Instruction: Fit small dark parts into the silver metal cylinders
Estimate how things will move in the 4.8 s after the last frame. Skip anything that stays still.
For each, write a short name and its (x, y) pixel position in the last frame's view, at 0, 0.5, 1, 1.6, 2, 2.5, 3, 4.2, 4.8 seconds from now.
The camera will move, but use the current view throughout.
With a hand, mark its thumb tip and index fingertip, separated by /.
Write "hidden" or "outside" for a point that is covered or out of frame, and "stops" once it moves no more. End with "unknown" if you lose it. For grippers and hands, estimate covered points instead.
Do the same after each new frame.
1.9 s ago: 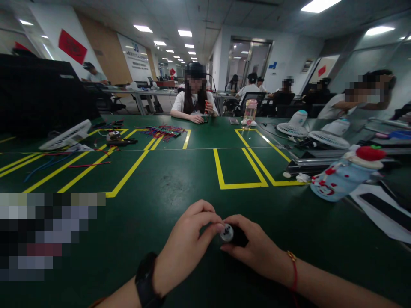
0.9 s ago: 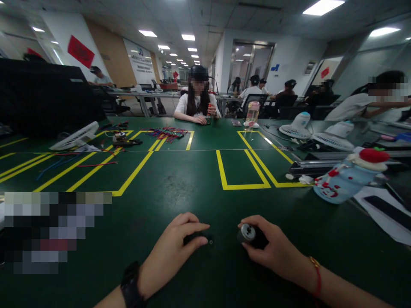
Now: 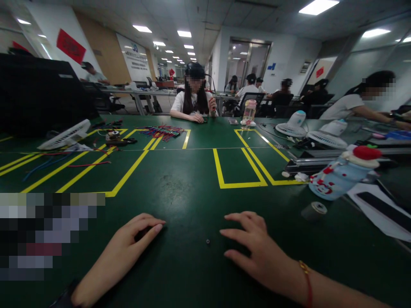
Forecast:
silver metal cylinder: (314, 212) (314, 212) (314, 212) (273, 214) (220, 231) (223, 231) (224, 231) (314, 211) (314, 211)
small dark ring-shaped part: (208, 242) (269, 221) (318, 205) (270, 217) (224, 229) (221, 223) (210, 234) hidden (323, 204)
left hand: (162, 227)/(167, 222) (162, 230)/(169, 225) (162, 230)/(169, 225) (162, 231)/(169, 225) (170, 229)/(177, 222) (217, 223)/(222, 227) (208, 234)/(213, 232) (150, 227)/(158, 221) (153, 228)/(159, 223)
right hand: (234, 253)/(225, 230) (309, 206)/(308, 200) (321, 208)/(320, 205) (283, 222)/(278, 202) (227, 243)/(218, 218) (225, 246)/(222, 226) (226, 244)/(224, 223) (221, 234)/(217, 230) (325, 207)/(326, 205)

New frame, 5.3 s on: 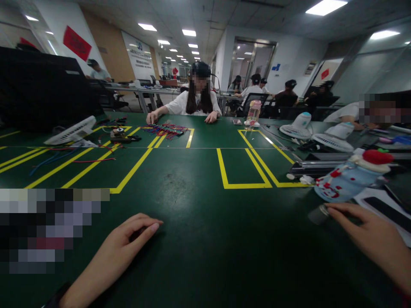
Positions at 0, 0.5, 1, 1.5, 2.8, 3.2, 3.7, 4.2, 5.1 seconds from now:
silver metal cylinder: (319, 214) (247, 229) (226, 231) (226, 231) (318, 220) (318, 220) (318, 220) (314, 220) (230, 233)
small dark ring-shaped part: (325, 207) (283, 216) (227, 228) (214, 236) hidden hidden (325, 213) (297, 217) (231, 227)
left hand: (157, 228)/(163, 223) (160, 232)/(166, 227) (219, 231)/(225, 226) (211, 236)/(215, 237) (166, 234)/(172, 231) (169, 235)/(175, 232) (168, 236)/(176, 231) (169, 236)/(176, 233) (226, 227)/(232, 230)
right hand: (331, 213)/(327, 206) (258, 234)/(247, 214) (227, 247)/(227, 215) (228, 246)/(223, 220) (224, 234)/(221, 229) (324, 215)/(325, 210) (331, 218)/(331, 214) (316, 225)/(313, 206) (229, 247)/(226, 218)

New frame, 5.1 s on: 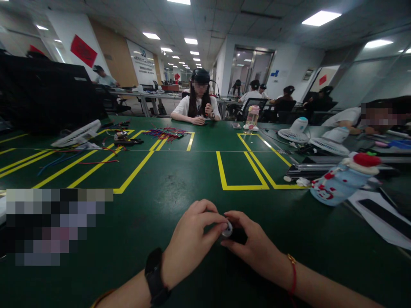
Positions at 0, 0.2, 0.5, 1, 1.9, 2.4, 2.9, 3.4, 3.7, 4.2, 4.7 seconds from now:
silver metal cylinder: (227, 230) (225, 229) (226, 229) (313, 219) (313, 219) (313, 219) (313, 219) (314, 219) (242, 226) (227, 229) (229, 229)
small dark ring-shaped part: (227, 224) (212, 228) (211, 235) (210, 235) (287, 221) (327, 214) hidden hidden hidden (229, 224) (229, 222)
left hand: (223, 224)/(229, 227) (209, 229)/(215, 229) (209, 235)/(215, 233) (153, 223)/(158, 217) (160, 229)/(166, 223) (160, 229)/(166, 223) (160, 230)/(166, 224) (160, 230)/(165, 226) (161, 230)/(166, 226) (224, 226)/(229, 224) (226, 223)/(230, 225)
right hand: (226, 244)/(224, 217) (227, 244)/(223, 219) (227, 244)/(223, 218) (310, 228)/(314, 208) (286, 215)/(284, 210) (329, 217)/(330, 214) unknown

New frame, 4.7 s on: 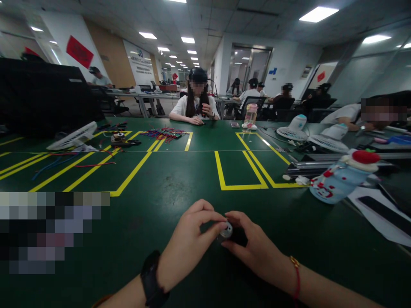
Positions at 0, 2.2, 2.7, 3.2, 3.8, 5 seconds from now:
silver metal cylinder: (226, 231) (312, 217) (312, 217) (307, 217) (221, 229) (324, 220)
small dark ring-shaped part: (227, 223) hidden hidden hidden (224, 229) (210, 239)
left hand: (223, 225)/(228, 227) (173, 230)/(180, 227) (172, 232)/(179, 230) (174, 231)/(182, 227) (212, 230)/(218, 219) (168, 228)/(175, 222)

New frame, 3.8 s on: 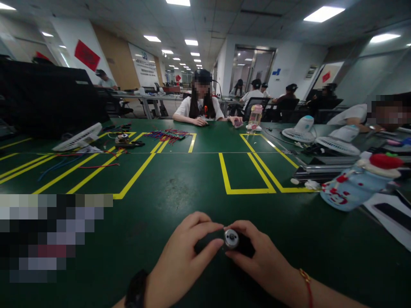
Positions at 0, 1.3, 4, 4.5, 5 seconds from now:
silver metal cylinder: (231, 240) (342, 232) (331, 228) (237, 244) (237, 246)
small dark ring-shaped part: (232, 237) (217, 248) hidden (237, 237) (217, 247)
left hand: (220, 240)/(226, 228) (173, 235)/(179, 228) (178, 244)/(181, 246) (236, 243)/(241, 240) (217, 246)/(220, 249)
right hand: (232, 255)/(229, 231) (324, 235)/(335, 211) (334, 231)/(334, 214) (238, 255)/(234, 222) (237, 258)/(233, 231)

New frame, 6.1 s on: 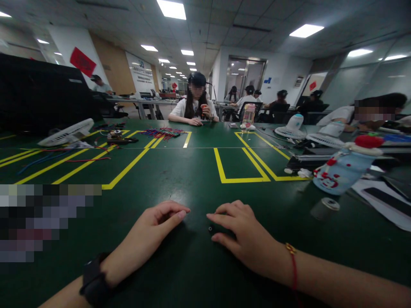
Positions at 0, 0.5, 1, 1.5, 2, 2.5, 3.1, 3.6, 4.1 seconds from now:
silver metal cylinder: (325, 208) (325, 208) (325, 208) (244, 221) (232, 221) (233, 221) (324, 207) stops
small dark ring-shaped part: (210, 229) (278, 212) (330, 199) (296, 207) (259, 217) (215, 228) (212, 230) (277, 214) (330, 200)
left hand: (187, 211)/(192, 213) (185, 206)/(189, 208) (184, 206)/(189, 208) (189, 211)/(193, 215) (232, 213)/(237, 214) (214, 229)/(218, 223) (191, 210)/(198, 211) stops

